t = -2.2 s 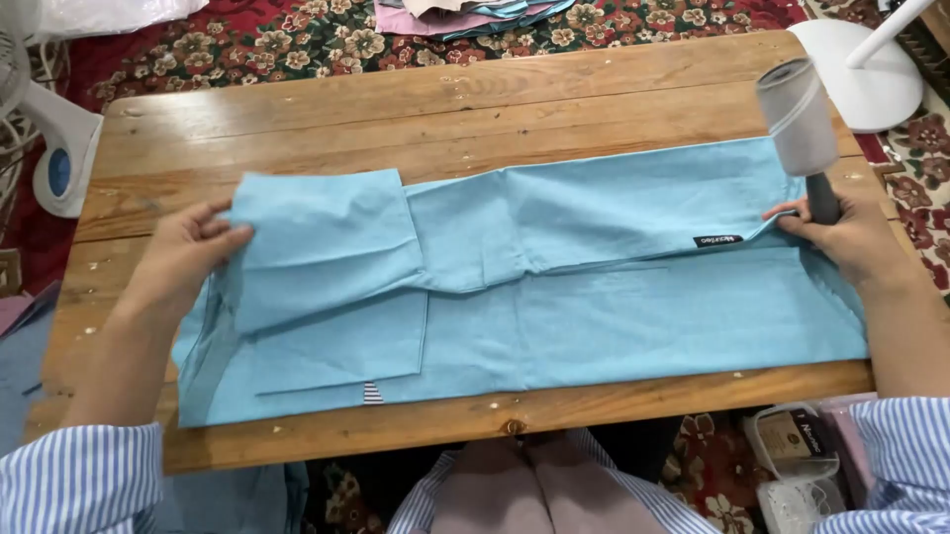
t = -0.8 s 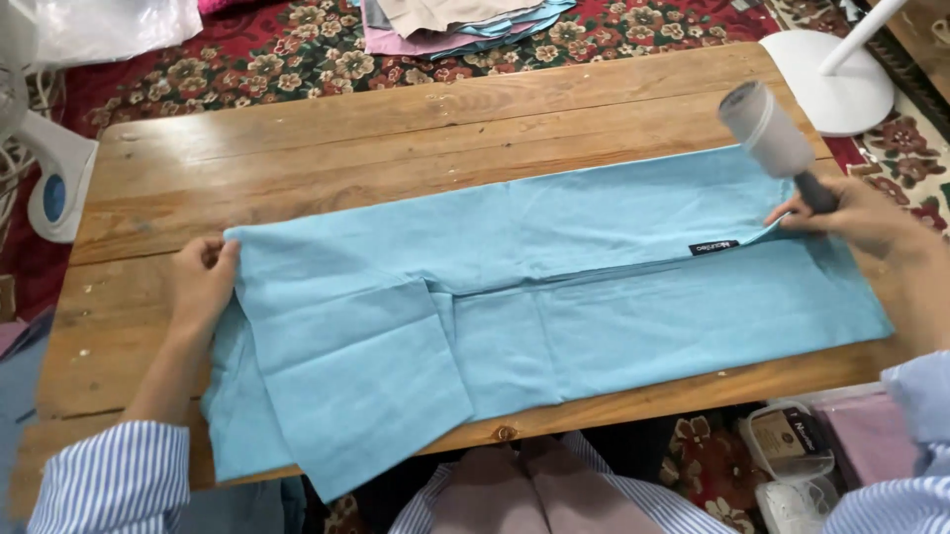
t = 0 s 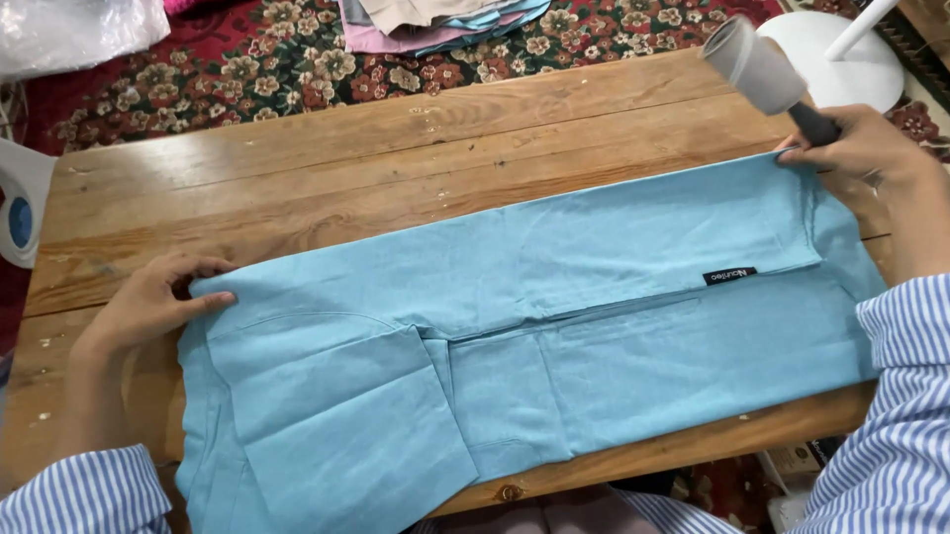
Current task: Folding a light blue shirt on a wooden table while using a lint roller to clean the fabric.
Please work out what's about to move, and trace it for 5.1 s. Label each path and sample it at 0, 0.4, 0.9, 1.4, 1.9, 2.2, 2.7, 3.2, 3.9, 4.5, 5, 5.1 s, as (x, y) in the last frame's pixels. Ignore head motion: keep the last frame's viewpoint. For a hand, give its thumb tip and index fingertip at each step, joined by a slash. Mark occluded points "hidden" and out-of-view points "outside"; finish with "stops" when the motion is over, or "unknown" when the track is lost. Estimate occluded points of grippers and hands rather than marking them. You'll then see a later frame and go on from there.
light blue shirt: (534, 329) (550, 329) (559, 315) (546, 326) (545, 316) (540, 319) (540, 310) (531, 315) (531, 319) (532, 315) (530, 302) (534, 296)
lint roller with gray handle: (769, 83) (799, 52) (678, 234) (570, 259) (722, 203) (579, 259) (618, 225) (822, 208) (802, 201) (597, 240) (454, 267) (467, 260)
left hand: (230, 300)/(234, 274) (261, 301)/(255, 286) (254, 300)/(237, 283) (236, 286)/(197, 288) (233, 288)/(233, 257) (236, 304)/(238, 267) (233, 291)/(233, 256) (228, 292)/(229, 256) (228, 291)/(230, 257) (224, 291)/(226, 253) (235, 301)/(222, 250) (234, 300)/(220, 248)
right hand: (779, 165)/(787, 153) (787, 126)/(797, 121) (714, 289)/(745, 303) (603, 322)/(638, 319) (725, 264)/(752, 277) (621, 323)/(620, 283) (654, 307)/(641, 255) (811, 278)/(830, 260) (798, 270)/(814, 230) (624, 326)/(618, 269) (512, 348)/(490, 296) (531, 342)/(501, 291)

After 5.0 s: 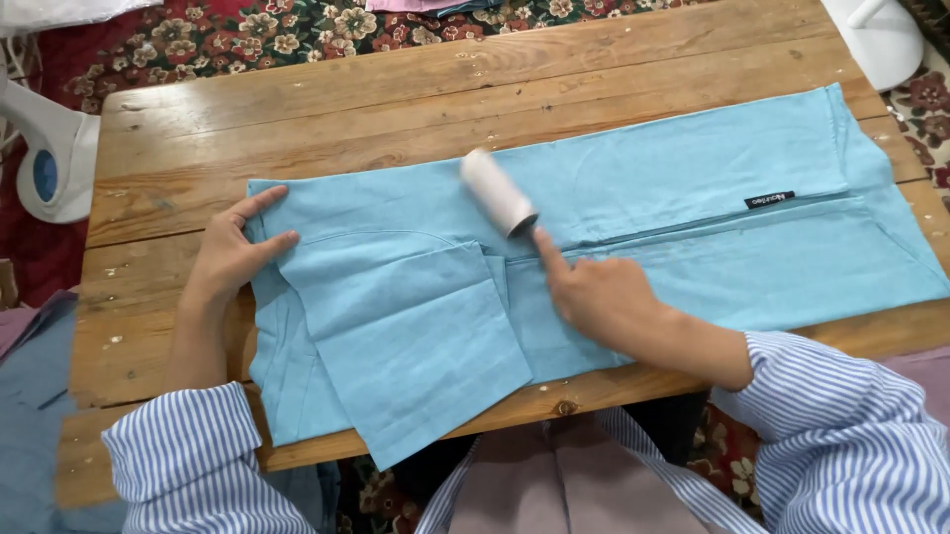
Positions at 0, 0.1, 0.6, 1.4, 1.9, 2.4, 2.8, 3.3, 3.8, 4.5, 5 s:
light blue shirt: (579, 245) (583, 239) (580, 256) (581, 256) (583, 254) (556, 267) (552, 263) (576, 256) (575, 255) (566, 262) (567, 255)
lint roller with gray handle: (509, 208) (521, 201) (713, 158) (601, 183) (689, 162) (315, 216) (316, 208) (410, 222) (430, 175) (533, 214) (793, 149)
left hand: (298, 236)/(284, 187) (296, 236)/(281, 185) (297, 238)/(284, 192) (291, 242)/(281, 186) (269, 224)/(277, 183) (260, 204)/(253, 190) (258, 205)/(254, 194) (256, 208)/(252, 202) (244, 205)/(242, 204) stops
right hand: (565, 286)/(544, 236) (582, 281)/(554, 231) (708, 244)/(729, 192) (625, 271)/(619, 212) (700, 236)/(709, 192) (398, 226)/(357, 203) (399, 222)/(360, 204) (487, 235)/(455, 218) (501, 204)/(469, 179) (590, 275)/(573, 234) (780, 221)/(801, 182)

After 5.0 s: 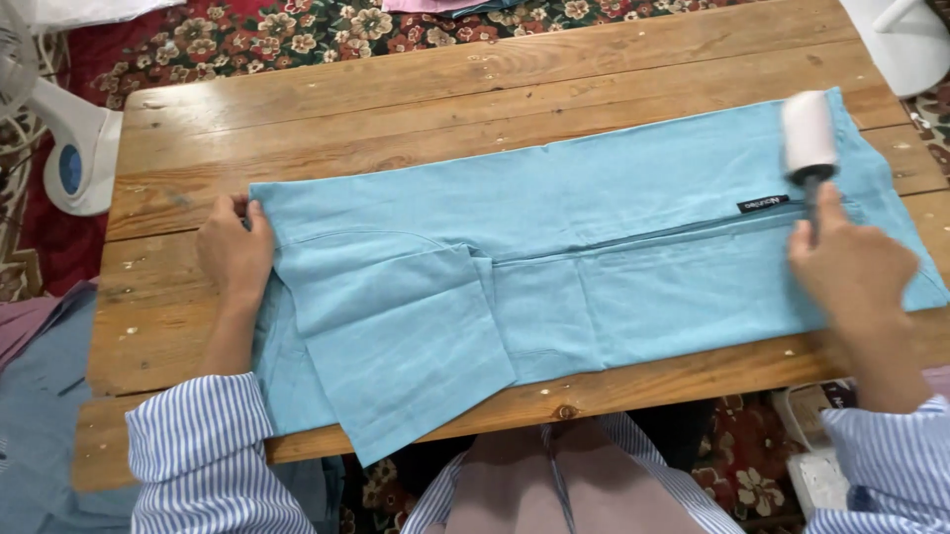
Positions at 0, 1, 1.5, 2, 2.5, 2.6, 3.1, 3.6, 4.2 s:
light blue shirt: (576, 258) (570, 268) (567, 280) (570, 268) (568, 255) (559, 225) (562, 242) (560, 264) (564, 267)
lint roller with gray handle: (810, 156) (830, 154) (769, 145) (700, 135) (617, 123) (459, 257) (409, 312) (409, 285) (397, 279)
left hand: (252, 205)/(250, 206) (393, 466)/(421, 380) (350, 428)/(384, 424) (327, 255)/(322, 222) (320, 241)/(303, 192) (323, 242)/(323, 208) (294, 225)/(327, 214) (308, 248)/(301, 207) (309, 290)/(253, 234)
right hand: (796, 229)/(818, 189) (836, 222)/(854, 181) unknown

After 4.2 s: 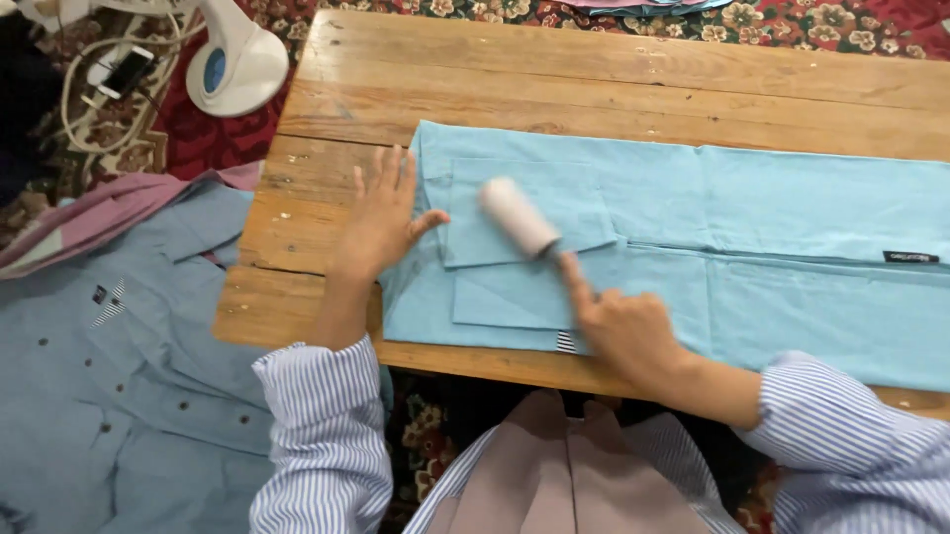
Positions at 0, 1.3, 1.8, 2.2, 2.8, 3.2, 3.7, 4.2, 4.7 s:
light blue shirt: (698, 260) (698, 259) (692, 266) (688, 257) (692, 259) (698, 249) (675, 262) (724, 259) (688, 264)
lint roller with gray handle: (531, 231) (522, 336) (744, 313) outside (937, 335) (725, 333) outside (831, 343) outside
left hand: (454, 219)/(413, 159) (467, 326)/(437, 257) (581, 323)/(552, 250) (572, 311)/(538, 255) (577, 314)/(550, 254) (578, 316)/(550, 256) (555, 314)/(528, 256) (619, 336)/(637, 246) (894, 329)/outside
right hand: (603, 308)/(574, 258) (579, 417)/(564, 362) (749, 410)/(769, 359) (949, 439)/outside (943, 428)/outside (778, 422)/(765, 376) outside (887, 445)/(854, 412) outside

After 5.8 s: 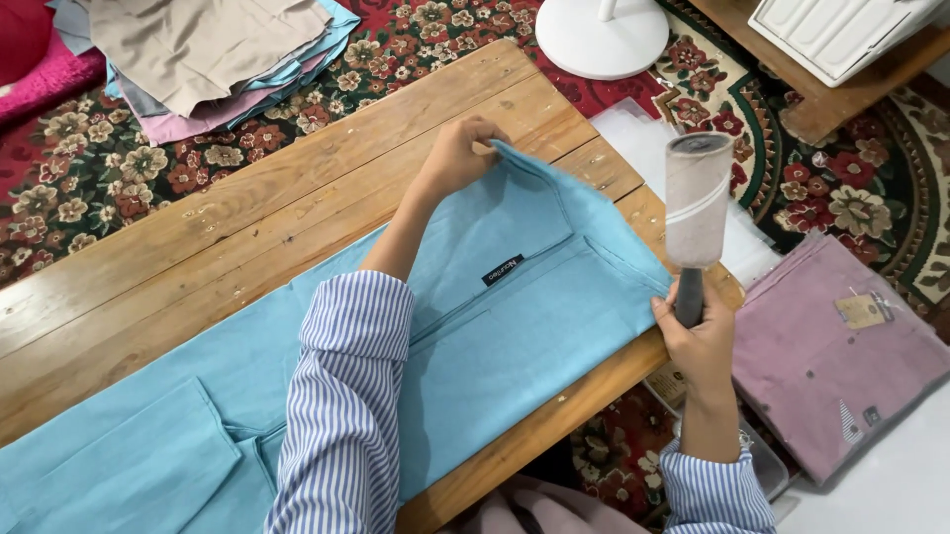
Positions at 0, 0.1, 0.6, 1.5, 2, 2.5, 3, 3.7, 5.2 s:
light blue shirt: (416, 363) (415, 364) (414, 370) (385, 400) (333, 349) (326, 348) (327, 351) (324, 353) (406, 397)
lint roller with gray handle: (696, 225) (705, 227) (700, 251) (663, 270) (602, 324) (676, 275) (516, 215) (583, 283) (588, 260)
left hand: (499, 157)/(510, 147) (499, 158)/(511, 152) (486, 150)/(494, 153) (549, 309)/(558, 257) (544, 327)/(538, 272) (539, 338)/(534, 273) (540, 333)/(534, 272) (537, 331)/(533, 267) (518, 244)/(526, 235)
right hand: (655, 296)/(665, 303) (657, 296)/(670, 306) (640, 315)/(661, 330) (640, 354)/(655, 356) (620, 395)/(636, 384) (668, 351)/(678, 361) (543, 267)/(581, 277) (616, 345)/(644, 372) (597, 336)/(618, 339)

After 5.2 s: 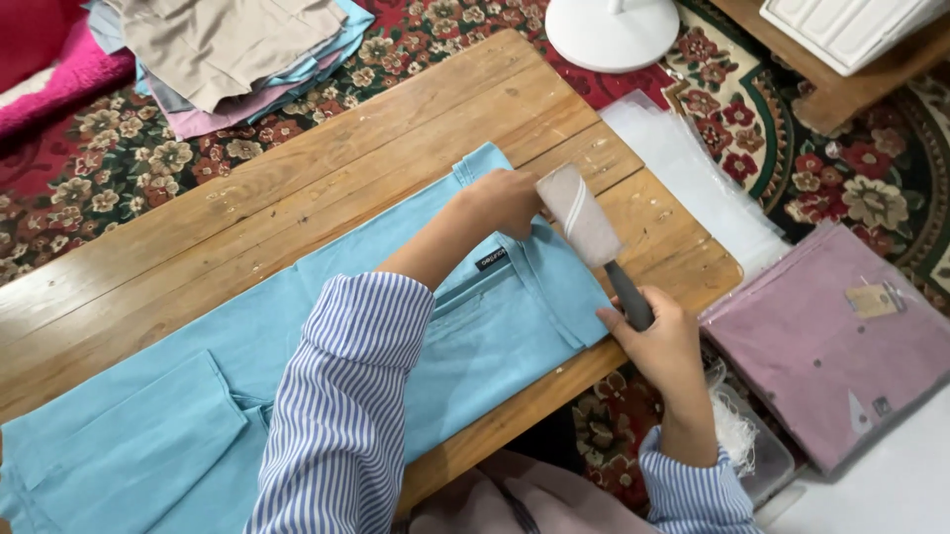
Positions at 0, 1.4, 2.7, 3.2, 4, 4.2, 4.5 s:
light blue shirt: (416, 371) (287, 401) (224, 439) (249, 428) (269, 409) (301, 397) (297, 407)
lint roller with gray handle: (591, 237) outside (537, 256) (454, 297) (564, 241) (550, 239) (545, 241)
left hand: (525, 225)/(533, 217) (116, 461)/(105, 445) (46, 526)/(4, 455) (79, 502)/(55, 442) (148, 416)/(104, 342) (184, 450)/(155, 397) (171, 456)/(132, 405)
right hand: (599, 311)/(620, 314) outside (493, 322)/(509, 340) (468, 347)/(491, 359) (520, 317)/(524, 337) stops

